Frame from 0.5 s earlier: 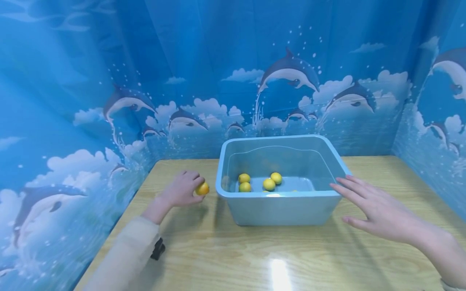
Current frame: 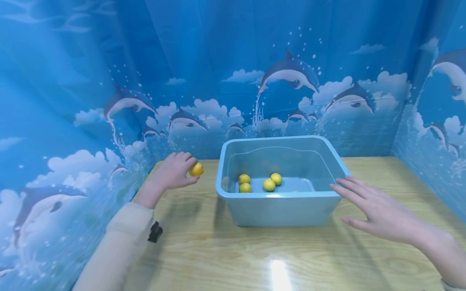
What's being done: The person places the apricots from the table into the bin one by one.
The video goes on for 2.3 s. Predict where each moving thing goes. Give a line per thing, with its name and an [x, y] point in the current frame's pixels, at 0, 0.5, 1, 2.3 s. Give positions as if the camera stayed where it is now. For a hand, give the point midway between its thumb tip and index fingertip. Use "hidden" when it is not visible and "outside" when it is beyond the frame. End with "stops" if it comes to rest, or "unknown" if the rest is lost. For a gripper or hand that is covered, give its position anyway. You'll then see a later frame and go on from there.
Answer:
yellow-orange apricot: [197, 169] [203, 155] [214, 141] [251, 132]
left hand: [197, 172] [204, 157] [215, 144] [251, 135]

